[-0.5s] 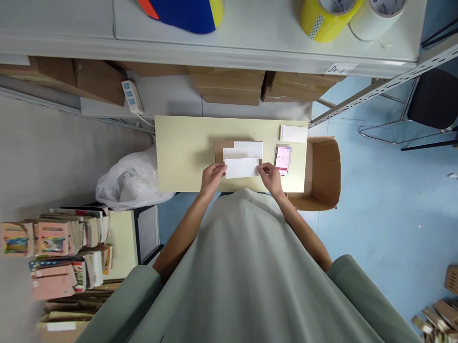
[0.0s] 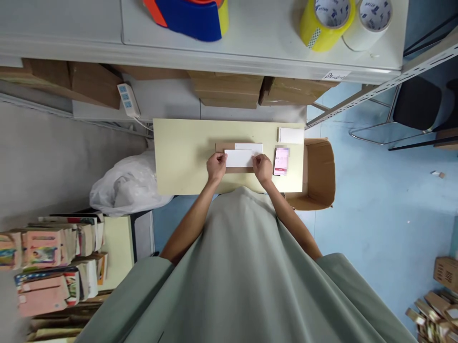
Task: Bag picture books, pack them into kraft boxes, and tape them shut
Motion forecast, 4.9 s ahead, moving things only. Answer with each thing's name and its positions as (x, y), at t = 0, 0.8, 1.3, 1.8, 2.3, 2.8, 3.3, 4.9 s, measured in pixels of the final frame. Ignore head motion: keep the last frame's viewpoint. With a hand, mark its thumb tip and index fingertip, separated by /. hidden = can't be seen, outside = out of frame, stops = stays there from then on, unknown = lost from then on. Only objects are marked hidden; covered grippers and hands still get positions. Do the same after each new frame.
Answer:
white shipping label: (240, 158) (241, 158) (238, 158) (235, 158) (232, 158) (231, 157) (236, 157) (274, 213)
small flat kraft box: (239, 157) (239, 157) (239, 157) (239, 157) (239, 157) (239, 157) (238, 155) (275, 214)
left hand: (225, 154)/(227, 156) (226, 154)/(227, 156) (226, 154)/(227, 156) (226, 155)/(228, 156) (226, 161)/(228, 156) (225, 162)/(221, 152) (224, 162)/(214, 155) (256, 216)/(255, 213)
right hand: (253, 156)/(254, 161) (253, 162)/(255, 165) (242, 154)/(243, 158) (234, 154)/(237, 160) (228, 151)/(235, 159) (225, 158)/(235, 163) (238, 162)/(243, 165) unknown

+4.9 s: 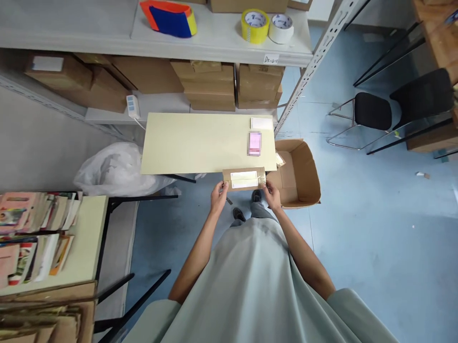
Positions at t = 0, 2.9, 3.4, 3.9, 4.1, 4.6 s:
white shipping label: (244, 179) (284, 158) (284, 158) hidden hidden hidden
small flat kraft box: (244, 179) (284, 158) (284, 158) hidden hidden hidden
left hand: (227, 182)/(226, 182) (287, 166)/(285, 165) (294, 139)/(291, 144) (171, 181)/(180, 180) (94, 231)/(118, 220) outside/(19, 282)

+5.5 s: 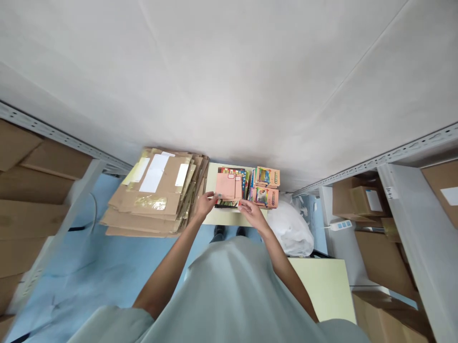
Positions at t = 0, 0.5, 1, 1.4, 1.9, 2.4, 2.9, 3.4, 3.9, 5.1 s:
pink picture book: (227, 187) (223, 187) (227, 192) (285, 234) outside outside outside outside outside outside
left hand: (220, 194)/(216, 194) (218, 192)/(215, 193) (219, 200)/(219, 200) (274, 245)/(275, 245) (346, 319)/(338, 307) outside outside outside outside outside
right hand: (236, 207)/(237, 201) (225, 199)/(229, 194) (227, 207)/(230, 205) (276, 239)/(274, 234) outside outside outside outside outside outside

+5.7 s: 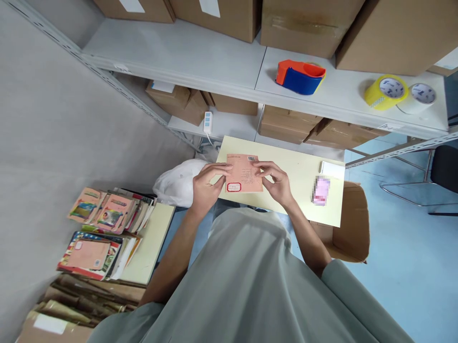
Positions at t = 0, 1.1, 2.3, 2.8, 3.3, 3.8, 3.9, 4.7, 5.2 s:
pink picture book: (244, 173) (242, 172) (254, 170) (236, 169) (221, 174) (235, 176) (236, 173) (231, 148) (231, 148)
left hand: (227, 172)/(227, 177) (233, 169)/(225, 179) (252, 184)/(255, 181) (225, 165)/(225, 163) (223, 171)/(222, 168) (225, 174)/(226, 171) (224, 171)/(226, 167) (192, 190)/(192, 184) (189, 189)/(193, 190)
right hand: (260, 175)/(257, 180) (252, 168)/(259, 181) (244, 171)/(246, 170) (242, 166)/(243, 168) (226, 181)/(221, 182) (238, 172)/(239, 174) (238, 168)/(239, 171) (219, 172)/(225, 173) (210, 179)/(213, 179)

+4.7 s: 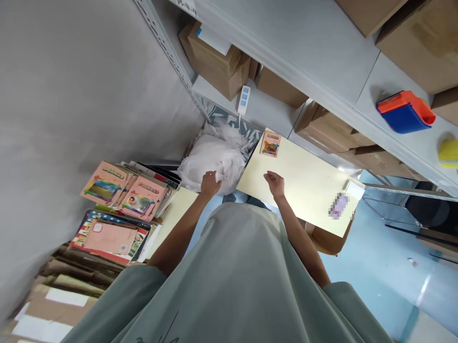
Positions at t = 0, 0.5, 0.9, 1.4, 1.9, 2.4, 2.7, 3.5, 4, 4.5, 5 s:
translucent white wrapping bag: hidden hidden (221, 175) (223, 175) (266, 182) (290, 186) (300, 187) (303, 184) stops
left hand: (222, 180)/(220, 171) (217, 177)/(219, 178) (218, 175)/(217, 175) (227, 176)/(227, 159) (243, 163)/(244, 159) (270, 166)/(265, 166) (277, 178)/(274, 174) (291, 187)/(286, 174) (291, 189)/(282, 173) (286, 186)/(283, 171) (275, 169)/(268, 156)
right hand: (263, 173)/(265, 173) (253, 178)/(254, 178) (228, 183)/(228, 168) (243, 165)/(240, 165) (305, 181)/(302, 186) (319, 193)/(313, 199) (322, 195)/(316, 203) (294, 185)/(296, 177) (303, 192)/(312, 184) (299, 192)/(306, 184) (289, 182)/(296, 173)

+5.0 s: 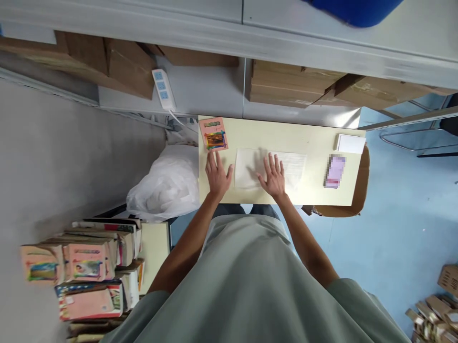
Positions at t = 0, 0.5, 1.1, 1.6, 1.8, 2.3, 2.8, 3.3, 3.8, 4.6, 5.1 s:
pink picture book: (213, 134) (214, 137) (262, 166) (278, 172) (278, 170) (276, 171) (276, 171) (273, 169) (276, 173) (276, 169) (269, 170)
translucent white wrapping bag: (269, 170) (269, 170) (269, 170) (269, 170) (269, 170) (273, 169) (275, 172) (266, 170) (264, 169) (261, 169) (255, 172)
left hand: (232, 165)/(218, 151) (209, 152)/(209, 151) (259, 177)/(253, 175) (269, 180)/(269, 178) (267, 179)/(267, 177) (265, 178)/(264, 177) (264, 180)/(265, 179) (271, 179)/(267, 177) (272, 180)/(273, 179) (281, 181)/(276, 176) (263, 182)/(266, 181)
right hand: (257, 173)/(263, 156) (218, 160)/(223, 145) (273, 177)/(268, 180) (287, 183)/(284, 185) (285, 183)/(283, 184) (299, 179)/(300, 178) (290, 179)/(289, 182) (277, 174)/(275, 178) (284, 158)/(286, 157) (289, 168)/(276, 163) (275, 161)/(271, 155)

